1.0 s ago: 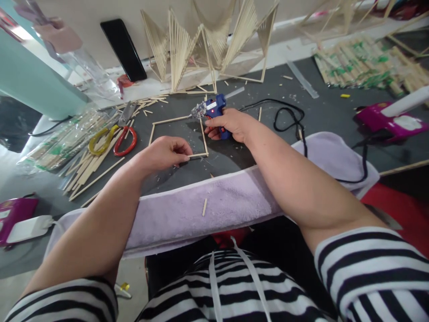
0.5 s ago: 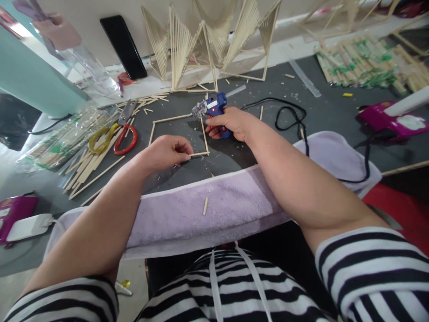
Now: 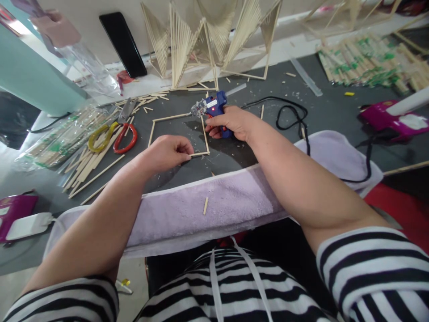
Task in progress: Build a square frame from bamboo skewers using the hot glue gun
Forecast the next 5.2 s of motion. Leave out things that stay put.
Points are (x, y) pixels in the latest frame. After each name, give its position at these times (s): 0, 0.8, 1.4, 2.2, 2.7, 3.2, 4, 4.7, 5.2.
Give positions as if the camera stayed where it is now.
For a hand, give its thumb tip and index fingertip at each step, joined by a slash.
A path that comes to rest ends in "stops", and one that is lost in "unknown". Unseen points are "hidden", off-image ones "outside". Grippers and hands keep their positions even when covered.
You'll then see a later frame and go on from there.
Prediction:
blue hot glue gun: (213, 106) (206, 113) stops
left hand: (190, 157)/(191, 157) (191, 158)/(192, 156) (197, 158)/(201, 156) (196, 157)/(200, 156) (196, 156)/(201, 156) (195, 156)/(202, 156) stops
right hand: (204, 124)/(206, 119) (197, 132)/(202, 126) stops

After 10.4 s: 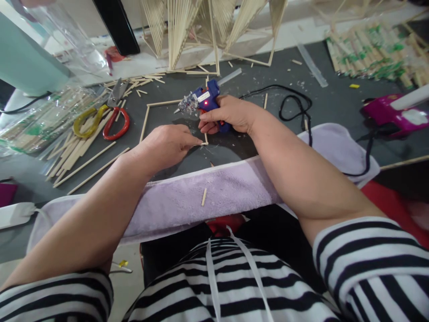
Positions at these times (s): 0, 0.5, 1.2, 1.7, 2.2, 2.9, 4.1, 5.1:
blue hot glue gun: (206, 98) (264, 41) (240, 108) (235, 119) (237, 103) (228, 78) (220, 85) (219, 86)
right hand: (197, 120)/(201, 114) (243, 74)/(245, 71) (239, 135)/(234, 128) (235, 141)/(236, 136) (239, 127)/(240, 114) (217, 90)/(224, 98) (204, 101)/(210, 101) (204, 107)/(208, 103)

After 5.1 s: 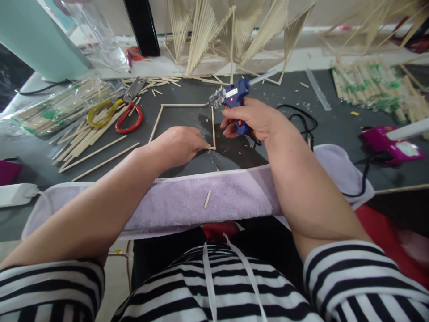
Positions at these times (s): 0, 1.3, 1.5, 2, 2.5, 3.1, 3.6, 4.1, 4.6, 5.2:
right hand: (218, 113)/(221, 110) (222, 114)/(224, 110) (220, 114)/(223, 110) (220, 112)/(225, 109) (220, 111)/(226, 108) (218, 114)/(223, 111) (219, 111)/(224, 110) (219, 112)/(223, 111) (221, 106)/(227, 106) (221, 104)/(228, 104)

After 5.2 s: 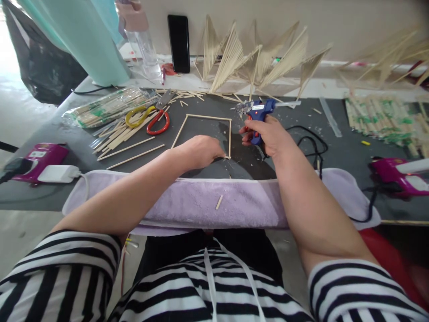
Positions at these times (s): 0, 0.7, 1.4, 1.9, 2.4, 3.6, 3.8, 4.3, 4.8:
blue hot glue gun: (258, 113) (259, 111) (257, 112) (258, 110) (260, 110) (271, 145) (272, 156) (267, 161) (270, 160)
right hand: (242, 120)/(247, 121) (243, 119)/(248, 119) (241, 119)/(248, 119) (242, 118)/(248, 118) (244, 116)/(249, 117) (260, 157)/(257, 155) (259, 166)/(257, 167) (255, 166)/(255, 177) (259, 168)/(256, 176)

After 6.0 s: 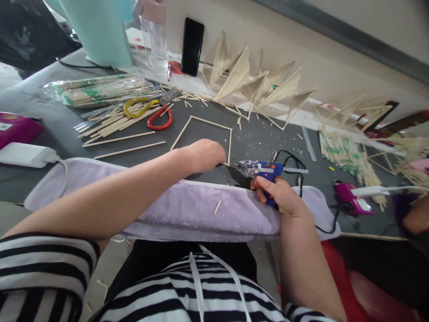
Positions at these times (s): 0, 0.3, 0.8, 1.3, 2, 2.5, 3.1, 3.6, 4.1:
blue hot glue gun: (265, 172) (266, 172) (265, 172) (266, 172) (277, 164) (270, 124) (258, 135) stops
right hand: (255, 177)/(253, 187) (254, 177)/(254, 188) (253, 177)/(255, 189) (255, 177)/(256, 189) (266, 168)/(260, 177) (264, 114)/(256, 130) (249, 127)/(247, 138) stops

